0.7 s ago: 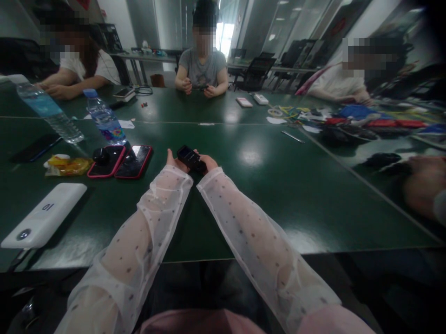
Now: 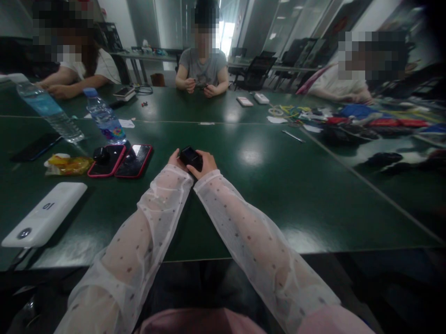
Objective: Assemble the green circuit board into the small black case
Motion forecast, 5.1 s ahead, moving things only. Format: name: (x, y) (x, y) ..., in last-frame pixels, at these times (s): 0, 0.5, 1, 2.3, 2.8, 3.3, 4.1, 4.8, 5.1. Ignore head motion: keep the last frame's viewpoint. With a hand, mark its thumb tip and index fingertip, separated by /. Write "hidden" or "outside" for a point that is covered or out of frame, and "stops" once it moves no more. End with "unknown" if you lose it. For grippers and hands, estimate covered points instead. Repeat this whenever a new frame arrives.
small black plastic case: (191, 159) (202, 148) (212, 153) (193, 155) (189, 158) (189, 158) (189, 159) (207, 145) (216, 147)
right hand: (189, 166)/(195, 152) (200, 154)/(208, 139) (212, 159)/(215, 149) (193, 164)/(197, 149) (192, 170)/(194, 151) (192, 170)/(195, 151) (191, 170)/(195, 151) (205, 154)/(214, 137) (214, 155)/(222, 142)

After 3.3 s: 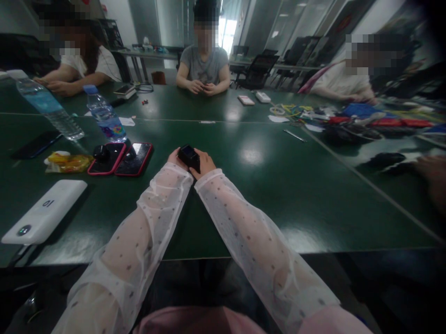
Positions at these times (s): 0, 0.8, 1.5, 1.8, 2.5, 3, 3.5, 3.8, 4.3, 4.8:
small black plastic case: (189, 157) (189, 157) (207, 143) (216, 146) (212, 152) (212, 153) (197, 152) (197, 152) (192, 159) (193, 158)
right hand: (192, 169)/(195, 150) (191, 169)/(195, 149) (205, 152)/(215, 136) (214, 154)/(222, 141) (211, 160)/(218, 146) (214, 160)/(219, 148) (201, 163)/(203, 147) (200, 162)/(203, 147) (195, 170)/(195, 153) (195, 171)/(196, 153)

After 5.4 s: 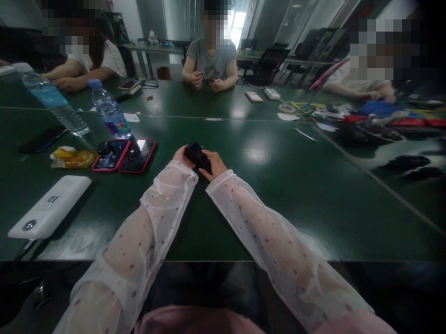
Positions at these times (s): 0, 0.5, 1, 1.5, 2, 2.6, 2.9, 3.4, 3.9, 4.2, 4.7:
small black plastic case: (198, 157) (198, 157) (198, 157) (226, 139) (226, 149) (226, 149) (226, 148) (226, 149) (201, 153) stops
right hand: (201, 170)/(202, 151) (202, 169)/(202, 151) (202, 169)/(201, 151) (226, 151)/(233, 133) (227, 157)/(232, 144) (227, 157)/(234, 143) (228, 156)/(234, 143) (228, 157)/(232, 145) (204, 165)/(207, 146) (204, 169)/(203, 150) (206, 160)/(210, 148)

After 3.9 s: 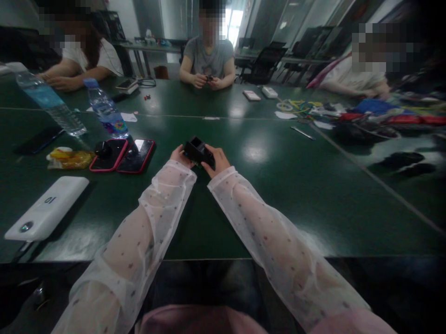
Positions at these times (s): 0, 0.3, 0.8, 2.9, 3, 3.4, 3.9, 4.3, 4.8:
small black plastic case: (199, 152) (198, 156) (199, 153) (202, 158) (202, 158) (202, 157) (227, 143) (228, 148) (227, 149)
green circuit board with small screen: (193, 161) hidden hidden hidden hidden hidden (203, 158) stops
left hand: (184, 145)/(192, 144) (186, 138)/(198, 142) (187, 139)/(193, 139) (199, 144)/(199, 148) (199, 144)/(199, 150) (190, 140)/(199, 151) (197, 143)/(200, 149) (199, 158)/(200, 148) (198, 166)/(199, 144)
right hand: (203, 164)/(205, 145) (202, 168)/(201, 149) (204, 159)/(208, 147) (214, 152)/(211, 154) (207, 157)/(209, 151) (202, 166)/(205, 151) (223, 148)/(232, 137) (226, 154)/(234, 143) (226, 155)/(233, 144)

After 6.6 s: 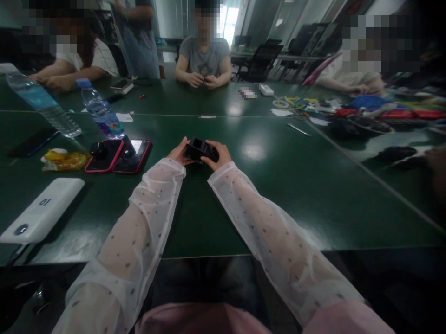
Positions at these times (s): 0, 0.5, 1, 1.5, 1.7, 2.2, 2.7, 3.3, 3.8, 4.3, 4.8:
small black plastic case: (202, 150) (199, 154) (200, 152) (198, 152) (198, 152) (197, 153) (215, 136) (231, 144) stops
left hand: (186, 136)/(194, 141) (194, 149)/(191, 140) (192, 143)/(190, 137) (185, 139)/(199, 145) (185, 140)/(197, 144) (186, 141)/(198, 145) (184, 142)/(197, 145) stops
right hand: (202, 159)/(205, 143) (198, 164)/(200, 147) (207, 150)/(206, 147) (206, 150)/(205, 150) (203, 151)/(204, 150) (196, 164)/(201, 147) (213, 144)/(222, 133) (228, 149)/(238, 142) stops

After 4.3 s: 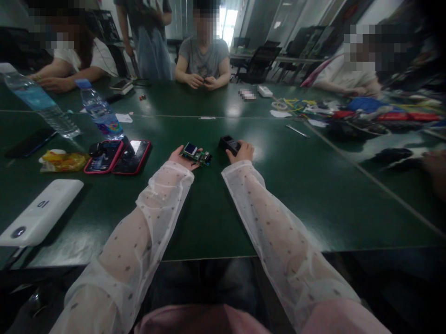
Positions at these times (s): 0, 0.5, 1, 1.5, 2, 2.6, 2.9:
small black plastic case: (230, 146) (231, 144) (201, 149) (199, 153) stops
right hand: (228, 152)/(238, 142) (227, 150)/(238, 142) (201, 157)/(207, 143) (198, 162)/(204, 148) (197, 164)/(202, 148) (205, 153)/(206, 146) (211, 147)/(210, 147)

